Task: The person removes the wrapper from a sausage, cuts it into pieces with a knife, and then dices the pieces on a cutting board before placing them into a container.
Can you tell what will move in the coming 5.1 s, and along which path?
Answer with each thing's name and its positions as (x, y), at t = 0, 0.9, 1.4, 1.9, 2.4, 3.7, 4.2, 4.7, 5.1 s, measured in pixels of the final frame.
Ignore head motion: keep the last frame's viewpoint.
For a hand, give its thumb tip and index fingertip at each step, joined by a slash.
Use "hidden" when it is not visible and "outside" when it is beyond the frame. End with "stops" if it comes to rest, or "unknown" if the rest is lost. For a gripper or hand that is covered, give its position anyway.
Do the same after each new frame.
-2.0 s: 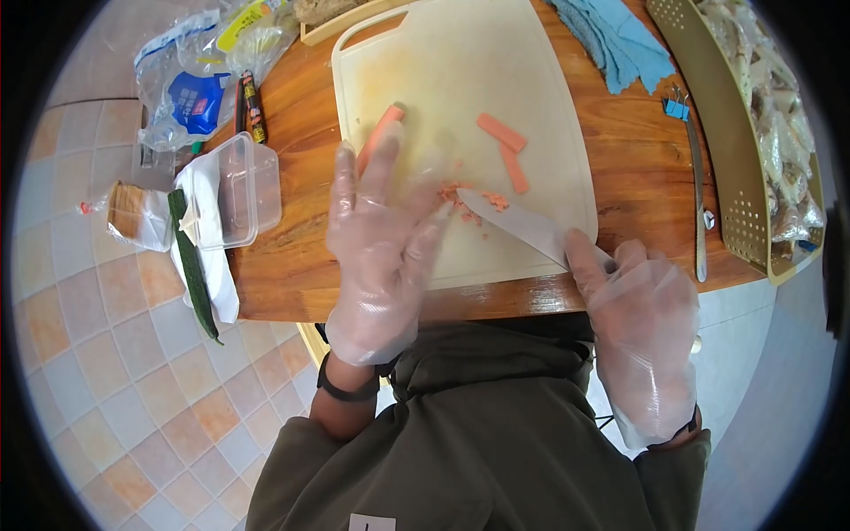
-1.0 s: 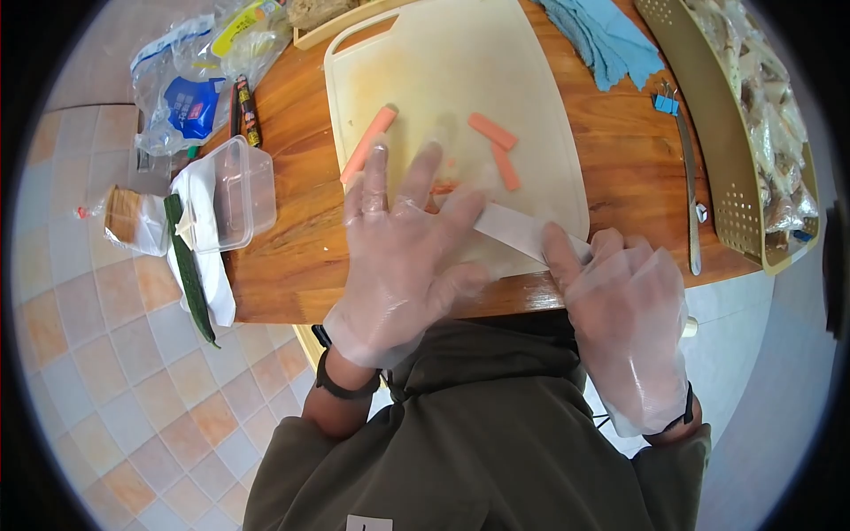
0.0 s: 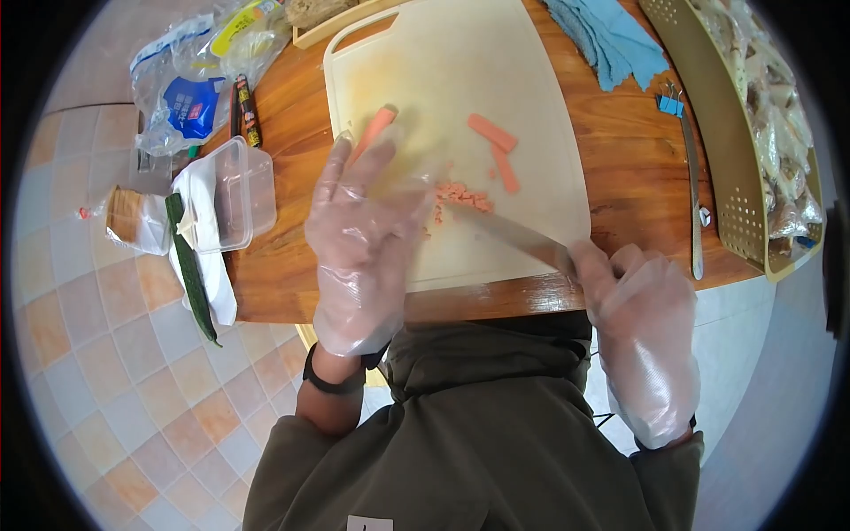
steel kitchen knife: (533, 243) (573, 247) (542, 249) (536, 253) (534, 255) (543, 258) (510, 269) (446, 261) (437, 267)
short pink sausage slice: (505, 170) (505, 170) (505, 170) (501, 171) (501, 171) (509, 186) (470, 205) (400, 220) (391, 226)
left hand: (387, 204)/(418, 183) (479, 129)/(492, 113) (482, 165)/(492, 132) (473, 175)/(487, 131) (468, 187)/(494, 142) (480, 178)/(502, 151) (380, 168)/(382, 128) (365, 273)/(355, 263) (346, 270)/(337, 271)
right hand: (607, 287)/(585, 242) (577, 302)/(598, 234) (549, 294)/(563, 244) (545, 296)/(542, 253) (546, 301)/(542, 257) (559, 301)/(556, 257) (535, 319)/(520, 271) (497, 326)/(463, 268) (468, 326)/(454, 279)

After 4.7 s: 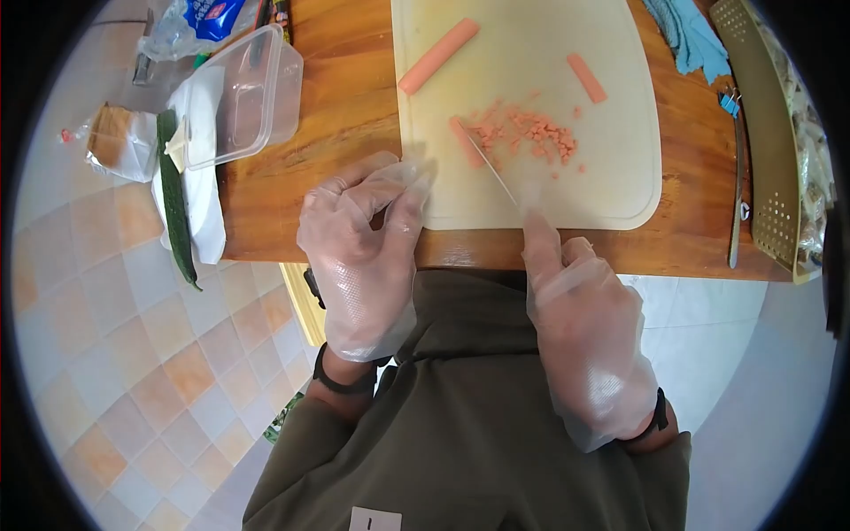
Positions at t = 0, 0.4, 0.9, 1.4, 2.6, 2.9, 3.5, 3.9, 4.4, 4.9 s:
steel kitchen knife: (513, 199) (506, 203) (501, 178) (494, 180) (483, 176) (481, 182) (479, 185) (466, 195) (472, 198) (533, 171)
short pink sausage slice: (466, 142) (458, 145) (458, 145) (458, 145) (458, 143) (456, 151) (456, 151) (431, 165) (421, 164) (444, 148)
left hand: (412, 200)/(405, 184) (388, 193)/(381, 190) (426, 206)/(445, 176) (429, 206)/(451, 175) (433, 202)/(461, 164) (421, 200)/(439, 164) (403, 166)/(366, 113) (414, 163)/(381, 104) (433, 176)/(414, 112) (430, 172)/(423, 103)
right hand: (558, 282)/(535, 208) (534, 277)/(529, 218) (526, 279)/(530, 187) (498, 258)/(527, 189) (516, 252)/(504, 177) (528, 277)/(509, 187) (533, 262)/(515, 184) (512, 258)/(499, 190) (517, 259)/(501, 189) (559, 247)/(557, 180)

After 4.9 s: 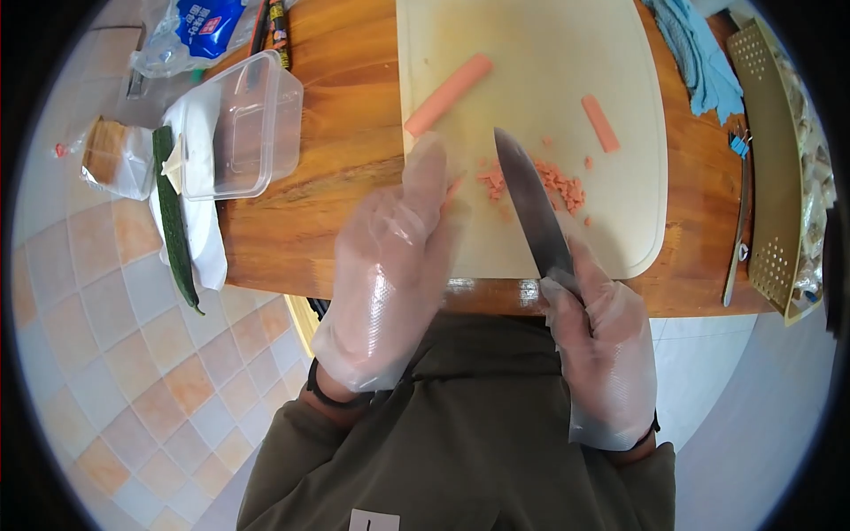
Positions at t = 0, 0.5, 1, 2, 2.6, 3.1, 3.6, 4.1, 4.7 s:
steel kitchen knife: (539, 223) (518, 238) (514, 233) (506, 234) (500, 231) (500, 229) (495, 230) (498, 225) (492, 221)
short pink sausage slice: (450, 194) (457, 204) stops
left hand: (436, 222)/(431, 151) (446, 226)/(425, 167) (440, 225)/(444, 175) (436, 234)/(422, 180) (434, 230)/(423, 181) (433, 231)/(423, 180) (429, 232)/(423, 178) (430, 235)/(421, 180) (439, 239)/(425, 184)
right hand: (559, 300)/(562, 234) (554, 310)/(552, 252) (550, 308)/(546, 254) (560, 305)/(540, 241) (559, 304)/(542, 241) (550, 296)/(528, 231) (550, 304)/(531, 240) (542, 290)/(517, 224) (543, 296)/(518, 220)

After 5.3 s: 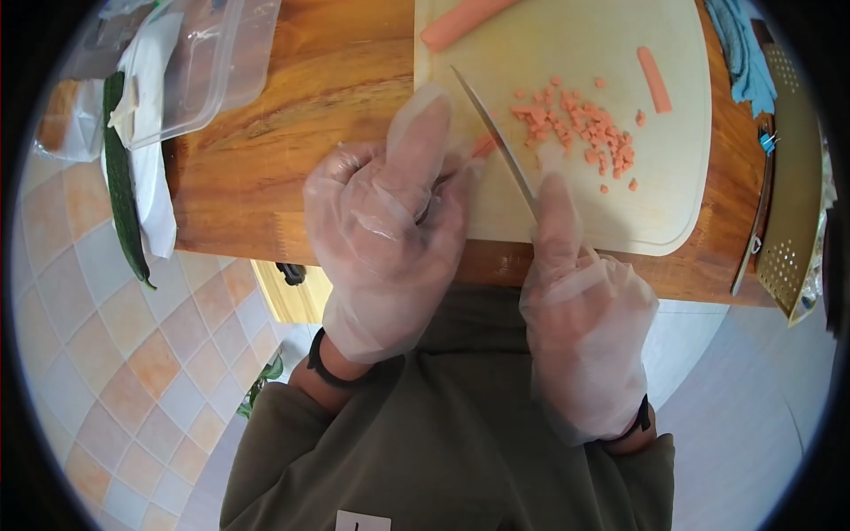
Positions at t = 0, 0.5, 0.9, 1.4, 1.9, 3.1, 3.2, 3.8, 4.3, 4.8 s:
steel kitchen knife: (513, 166) (506, 161) (501, 162) (501, 168) (501, 159) (494, 168) (496, 166) (497, 163) (494, 169) (496, 170)
short pink sausage slice: (482, 147) (480, 146) (475, 149) (474, 151) stops
left hand: (446, 185)/(446, 111) (418, 178)/(434, 97) (439, 182)/(440, 103) (420, 177)/(433, 99) (444, 178)/(416, 95) (428, 176)/(403, 86) (435, 175)/(417, 89) (435, 177)/(404, 98) (431, 179)/(386, 100) (433, 178)/(422, 105)
right hand: (560, 262)/(551, 165) (558, 260)/(548, 166) (558, 263)/(539, 165) (557, 259)/(535, 159) (552, 253)/(550, 156) (553, 255)/(540, 163) (555, 255)/(538, 162) (547, 254)/(544, 159) (537, 259)/(543, 169) (532, 259)/(538, 174)

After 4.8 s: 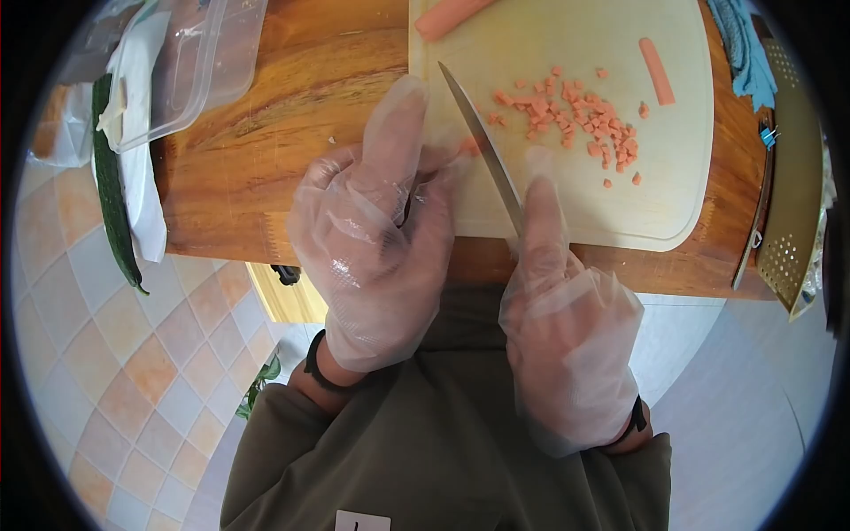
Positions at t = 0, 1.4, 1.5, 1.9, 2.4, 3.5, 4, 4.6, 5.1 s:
steel kitchen knife: (494, 165) (488, 161) (485, 162) (475, 157) (483, 158) (500, 167) (488, 165) (482, 168) (477, 168)
short pink sausage slice: (466, 147) (460, 151) (460, 151) (457, 151) (460, 148) (454, 151) stops
left hand: (428, 174)/(416, 97) (411, 170)/(375, 91) (410, 173)/(368, 92) (413, 176)/(370, 89) (417, 173)/(389, 86) (411, 182)/(355, 106) (412, 192)/(346, 115) (415, 179)/(351, 110) (410, 180)/(355, 109)
right hand: (533, 256)/(540, 168) (540, 252)/(535, 158) (540, 250)/(531, 159) (538, 262)/(525, 163) (529, 263)/(533, 158) (567, 251)/(546, 195) (568, 258)/(529, 182) (544, 254)/(516, 184) (551, 251)/(520, 177)

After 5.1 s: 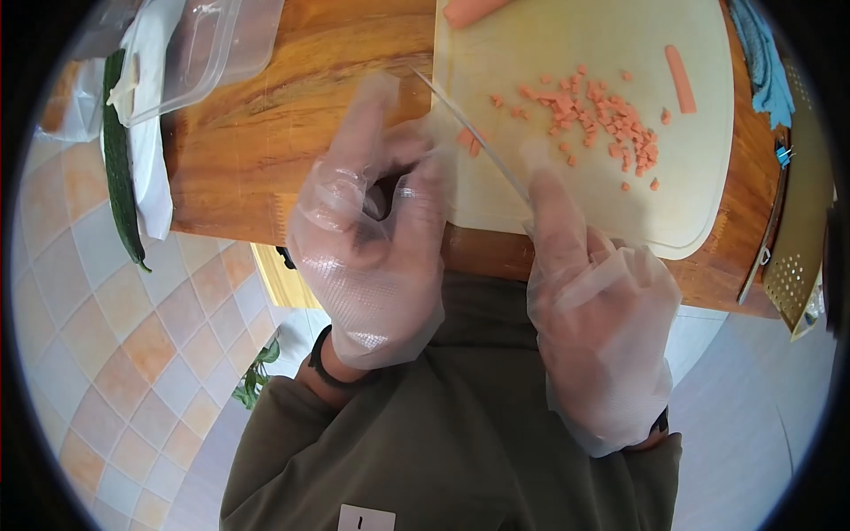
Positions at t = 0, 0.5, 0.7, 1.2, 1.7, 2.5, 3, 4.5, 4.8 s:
steel kitchen knife: (497, 161) (499, 159) (495, 163) (499, 158) (512, 156) (504, 174) (510, 164) (522, 165) (502, 171)
left hand: (427, 168)/(376, 92) (431, 177)/(366, 95) (429, 173)/(370, 91) (416, 182)/(362, 101) (420, 192)/(391, 97) (410, 171)/(317, 92) (428, 179)/(336, 89) (452, 170)/(412, 79) (437, 167)/(371, 81)
right hand: (565, 250)/(541, 173) (572, 252)/(539, 172) (573, 257)/(537, 181) (570, 255)/(541, 180) (578, 251)/(552, 177) (575, 250)/(530, 175) (567, 259)/(550, 187) (571, 277)/(569, 187) (562, 270)/(546, 198)

